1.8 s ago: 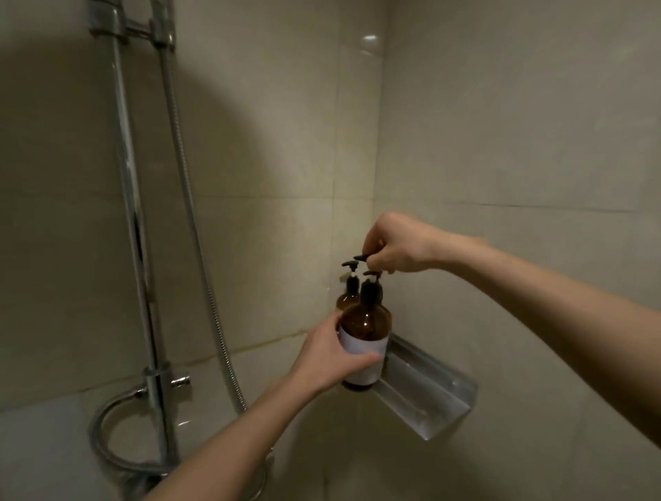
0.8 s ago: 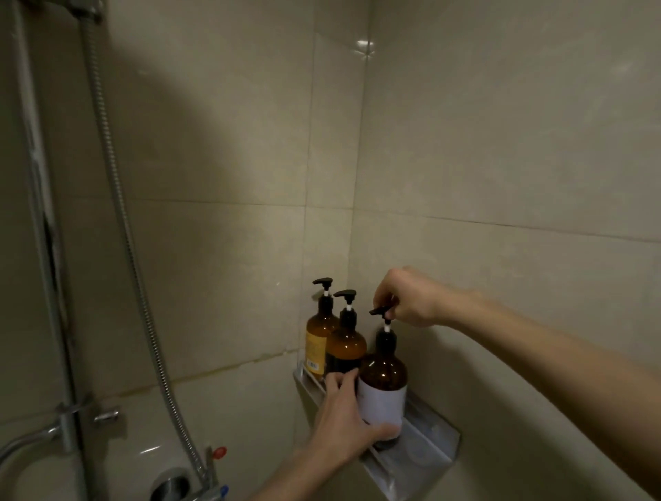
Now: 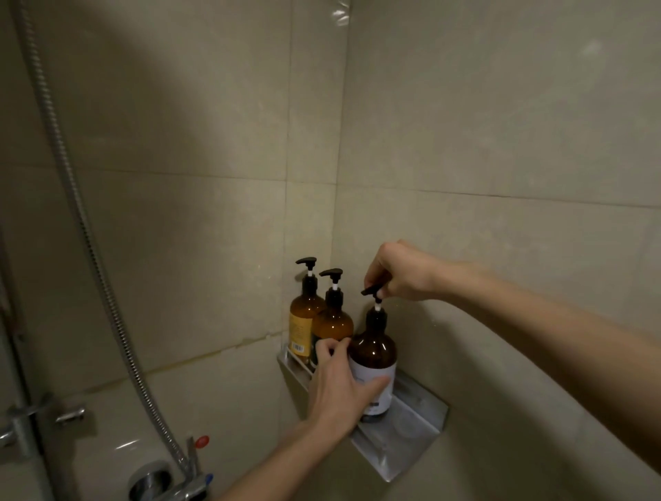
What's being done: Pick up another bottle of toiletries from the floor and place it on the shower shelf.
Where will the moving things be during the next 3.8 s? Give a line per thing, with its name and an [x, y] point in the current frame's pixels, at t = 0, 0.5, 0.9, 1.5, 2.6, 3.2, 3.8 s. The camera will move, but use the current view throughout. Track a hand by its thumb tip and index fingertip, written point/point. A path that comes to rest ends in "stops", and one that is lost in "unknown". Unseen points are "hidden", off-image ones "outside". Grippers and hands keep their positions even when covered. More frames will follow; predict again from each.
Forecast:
amber pump bottle with white label: [373, 363] [364, 359] stops
left hand: [388, 378]/[358, 336] [379, 374]/[347, 327] [378, 372]/[347, 328] [372, 373]/[345, 326] [337, 350]/[318, 318] [309, 354]/[298, 323] [300, 337]/[293, 313]
right hand: [376, 292]/[365, 282] [365, 289]/[354, 282] [366, 289]/[354, 281] [365, 289]/[352, 281] [335, 276]/[329, 265] [340, 264]/[339, 252] [321, 259]/[319, 252]

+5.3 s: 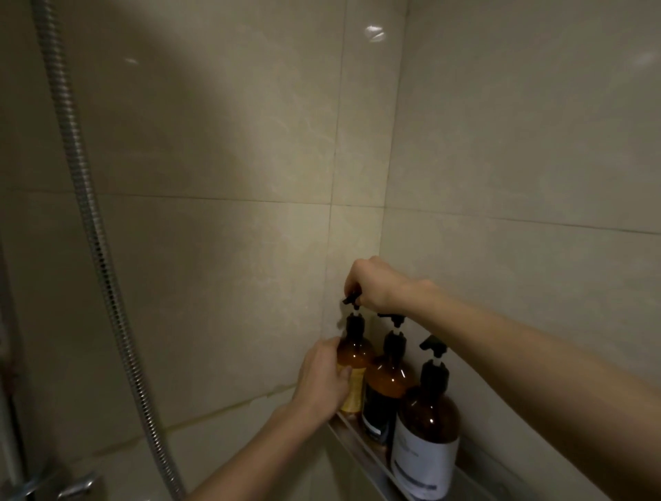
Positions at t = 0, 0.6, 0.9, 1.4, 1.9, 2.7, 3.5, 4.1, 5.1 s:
left hand: [349, 357]/[351, 337] [369, 368]/[351, 334] [357, 372]/[346, 330] [321, 344]/[327, 328] [363, 365]/[344, 336] [340, 355]/[347, 333] [360, 362]/[347, 328] [355, 358]/[348, 325] [401, 394]/[395, 355]
right hand: [361, 295]/[349, 290] [361, 296]/[350, 289] [360, 297]/[351, 288] [361, 297]/[350, 290] [362, 295]/[351, 290] [363, 297]/[352, 291] [361, 298]/[351, 291] [359, 296]/[350, 289] [406, 314]/[394, 304]

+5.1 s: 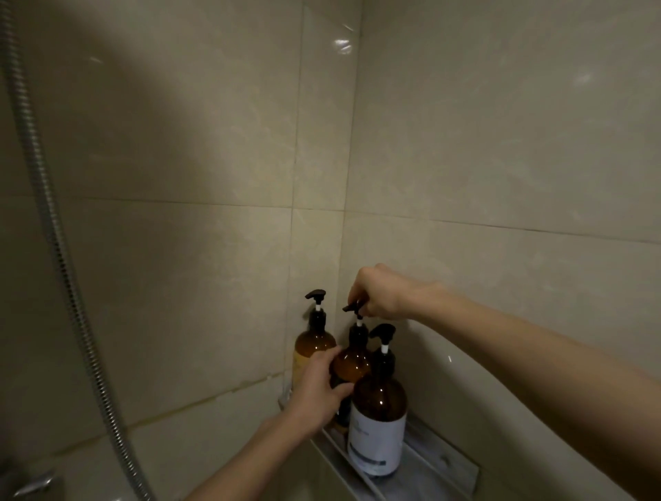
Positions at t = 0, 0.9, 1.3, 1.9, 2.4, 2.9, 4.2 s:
amber pump bottle with black label: [352, 372] [343, 376] stops
left hand: [357, 382]/[352, 346] [342, 380]/[333, 339] [344, 381]/[328, 339] [397, 435]/[360, 372] [398, 441]/[345, 380] [396, 432]/[341, 379] [342, 394]/[320, 344]
right hand: [359, 308]/[350, 299] [347, 310]/[334, 303] [348, 311]/[332, 301] [368, 333]/[358, 309] [384, 336]/[367, 321] [382, 336]/[364, 321] [367, 432]/[377, 370]

